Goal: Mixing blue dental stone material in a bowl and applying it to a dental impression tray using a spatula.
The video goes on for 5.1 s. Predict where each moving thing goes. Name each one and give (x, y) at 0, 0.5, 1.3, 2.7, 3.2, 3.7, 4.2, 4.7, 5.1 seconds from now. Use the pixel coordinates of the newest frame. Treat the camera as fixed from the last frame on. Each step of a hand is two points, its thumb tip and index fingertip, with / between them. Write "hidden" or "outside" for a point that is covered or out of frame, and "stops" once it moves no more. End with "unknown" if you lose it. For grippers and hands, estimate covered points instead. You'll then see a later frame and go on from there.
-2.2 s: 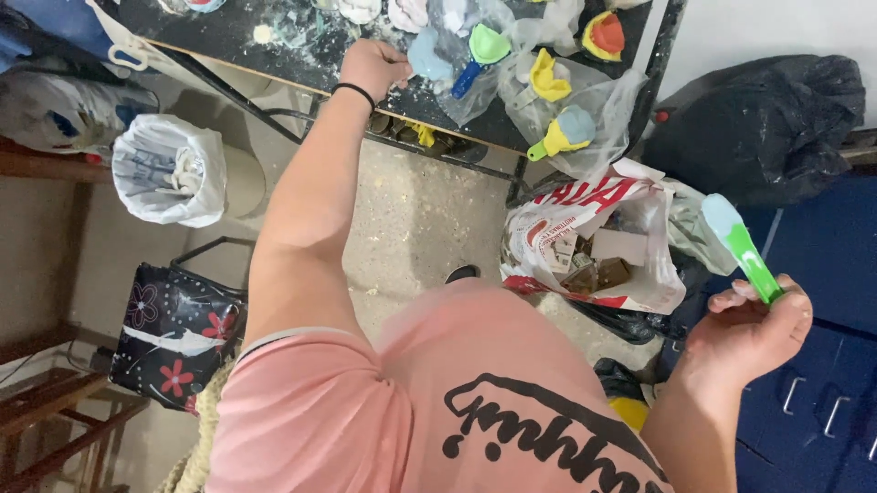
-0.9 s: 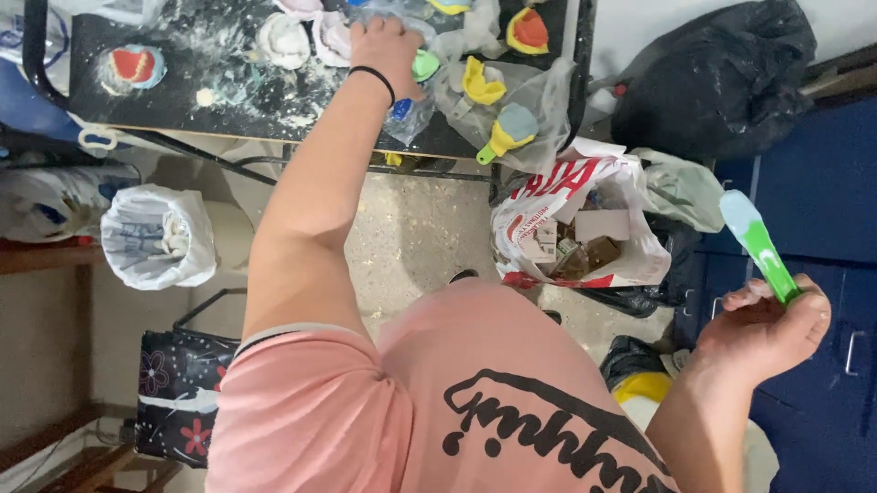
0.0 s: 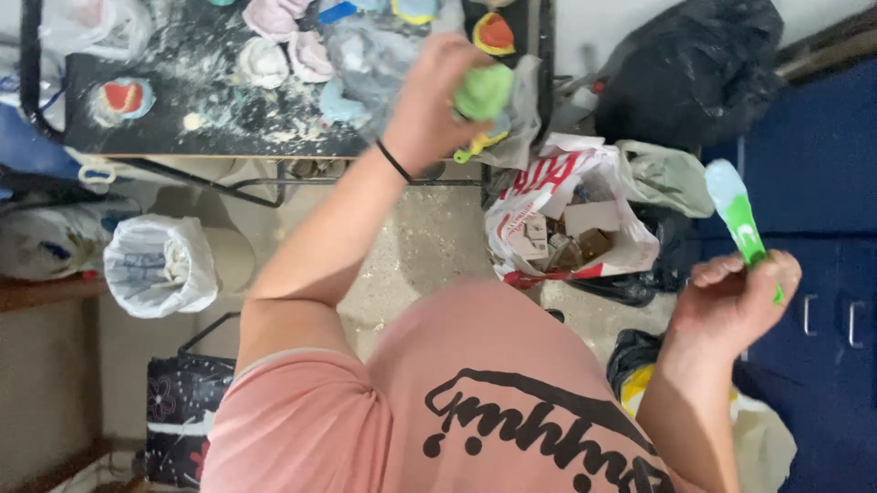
green plastic spatula: (743, 227) (868, 316) outside outside outside outside outside outside outside
green dental impression tray with blue handle: (481, 93) (807, 332) outside outside outside outside outside outside outside
left hand: (496, 124)/(490, 63) (804, 351)/(869, 315) outside outside outside outside outside outside outside
right hand: (763, 257)/(766, 267) (826, 344)/(870, 355) outside outside outside outside outside outside outside

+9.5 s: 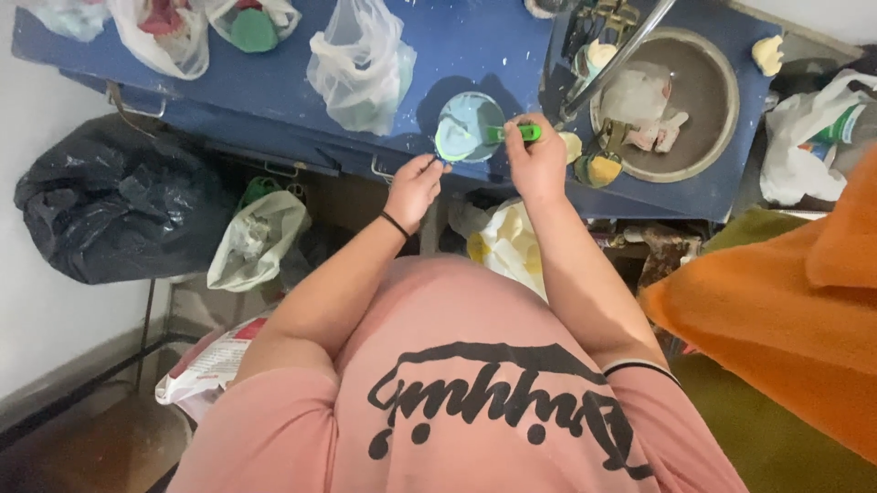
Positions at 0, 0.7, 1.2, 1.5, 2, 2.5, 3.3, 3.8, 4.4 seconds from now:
green dental impression tray with blue handle: (455, 140) (454, 139) (456, 140) (455, 140) (454, 139) (457, 140) (458, 141) (440, 122) (435, 130)
left hand: (437, 162)/(446, 165) (435, 160)/(443, 160) (438, 164)/(444, 164) (436, 162)/(443, 164) (436, 162)/(442, 164) (438, 163)/(446, 163) (437, 161)/(442, 163) (432, 146)/(434, 134) (424, 153)/(431, 153)
right hand: (509, 127)/(511, 130) (513, 124)/(512, 126) (509, 127)/(511, 128) (507, 127)/(511, 128) (510, 123)/(510, 127) (507, 123)/(510, 126) (509, 126)/(506, 126) (506, 148)/(508, 138) (547, 141)/(533, 140)

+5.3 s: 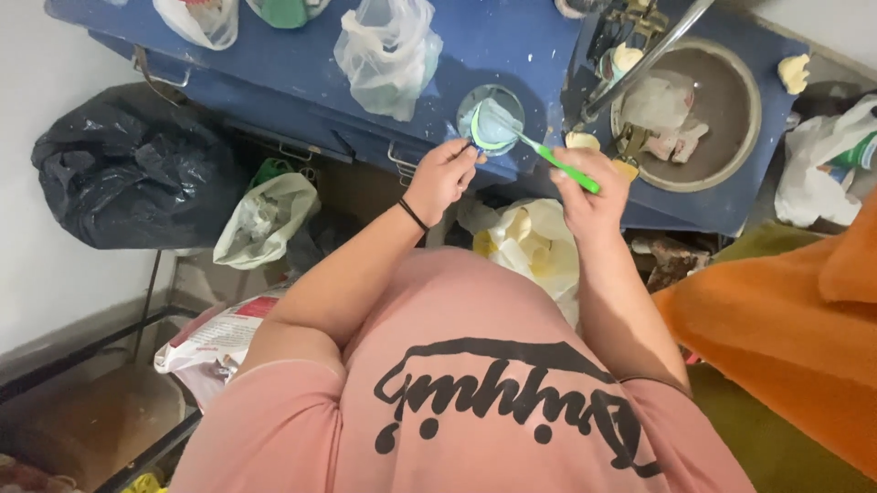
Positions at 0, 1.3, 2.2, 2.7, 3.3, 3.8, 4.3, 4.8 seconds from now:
green plastic spatula: (543, 151) (555, 141) (550, 130) (536, 134) (513, 151) (535, 130) (541, 140) (543, 137)
green dental impression tray with blue handle: (493, 127) (491, 120) (496, 121) (456, 105) (453, 108) (443, 107) (488, 113) (486, 117)
left hand: (471, 149)/(476, 163) (469, 143)/(479, 152) (474, 143)/(479, 157) (439, 131)/(448, 131) (441, 131)/(447, 126) (427, 134)/(436, 133) (464, 138)/(473, 140) (464, 143)/(467, 143)
right hand: (552, 171)/(555, 155) (569, 159)/(573, 147) (563, 147)/(568, 137) (552, 141)/(553, 130) (537, 152)/(531, 148) (568, 142)/(555, 139) (548, 161)/(559, 145) (551, 159)/(556, 145)

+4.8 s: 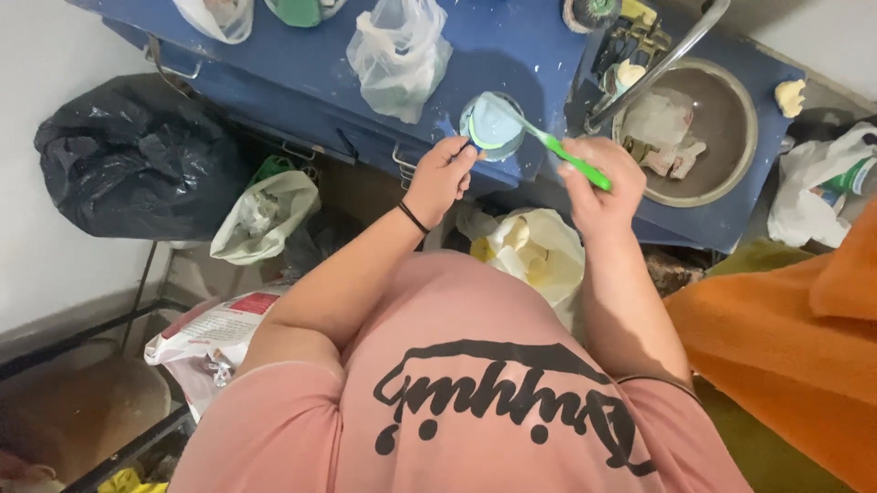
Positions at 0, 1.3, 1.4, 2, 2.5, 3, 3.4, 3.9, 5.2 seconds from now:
green plastic spatula: (550, 142) (570, 129) (559, 132) (551, 144) (558, 150) (528, 158) (555, 149) (513, 152) (549, 143)
green dental impression tray with blue handle: (493, 122) (490, 118) (492, 123) (488, 120) (488, 114) (488, 115) (480, 113) (471, 114) (487, 120)
right hand: (556, 164)/(562, 151) (592, 153)/(591, 139) (577, 153)/(577, 140) (566, 171)/(571, 153) (576, 176)/(576, 162) (536, 190)/(541, 172) (567, 179)/(568, 163) (522, 148)/(521, 144) (561, 167)/(572, 153)

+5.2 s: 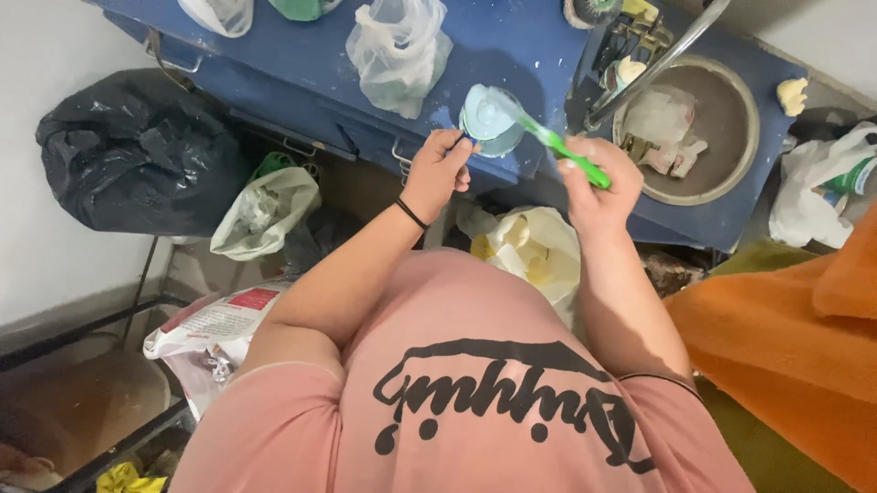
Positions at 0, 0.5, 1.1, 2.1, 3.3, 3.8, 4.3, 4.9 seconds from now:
green plastic spatula: (548, 137) (550, 135) (552, 144) (517, 148) (550, 137) (553, 137) (540, 144) (576, 115)
green dental impression tray with blue handle: (486, 114) (486, 113) (483, 108) (466, 108) (486, 115) (488, 115) (484, 113) (473, 108)
right hand: (560, 161)/(571, 146) (560, 155)/(563, 144) (561, 167)/(567, 156) (532, 145)/(533, 139) (563, 158)/(569, 149) (563, 158)/(570, 147) (553, 162)/(559, 149) (614, 126)/(608, 117)

